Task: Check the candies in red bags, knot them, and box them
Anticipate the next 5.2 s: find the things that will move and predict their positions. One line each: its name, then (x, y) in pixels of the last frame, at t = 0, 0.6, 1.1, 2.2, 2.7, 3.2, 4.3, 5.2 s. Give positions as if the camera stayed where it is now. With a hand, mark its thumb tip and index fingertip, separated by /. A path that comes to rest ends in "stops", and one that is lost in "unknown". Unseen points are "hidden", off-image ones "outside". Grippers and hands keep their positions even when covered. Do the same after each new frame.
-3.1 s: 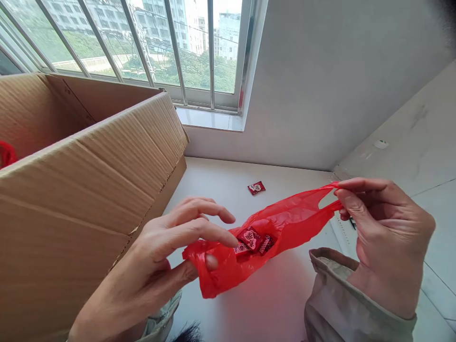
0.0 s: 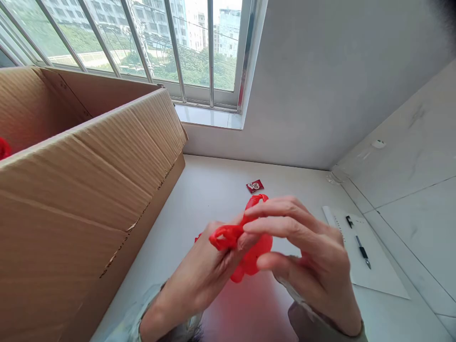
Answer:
red plastic bag of candies: (247, 247) (226, 245) (242, 243) (244, 219) (238, 226) (238, 226) (236, 229) (235, 228)
left hand: (253, 235)/(247, 276) (252, 227)/(250, 229) (227, 218)/(234, 233) (199, 228)/(188, 238) (195, 233)/(190, 243) (195, 236)/(187, 248) (214, 198)/(201, 217) (217, 200)/(212, 206)
right hand: (250, 248)/(244, 228) (251, 267)/(253, 270) (248, 207)/(231, 194) (282, 198)/(280, 205) (279, 200)/(278, 209) (280, 201)/(280, 208) (265, 195)/(259, 199) (261, 202)/(256, 204)

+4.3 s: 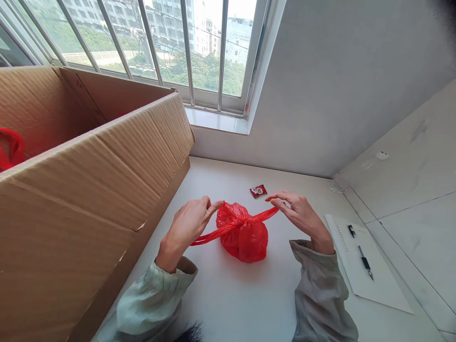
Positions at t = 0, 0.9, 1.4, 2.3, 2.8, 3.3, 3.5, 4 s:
left hand: (222, 201)/(208, 219) (222, 203)/(217, 209) (214, 261)/(207, 269) (205, 225)/(206, 224) (229, 254)/(233, 256) (220, 258)/(226, 255) (217, 258)/(223, 256) (219, 254)/(221, 242)
right hand: (272, 200)/(266, 204) (268, 207)/(263, 209) (261, 239)/(257, 241) (265, 242)/(259, 236) (260, 251)/(266, 250) (252, 254)/(250, 236) (259, 244)/(254, 242) (272, 239)/(269, 222)

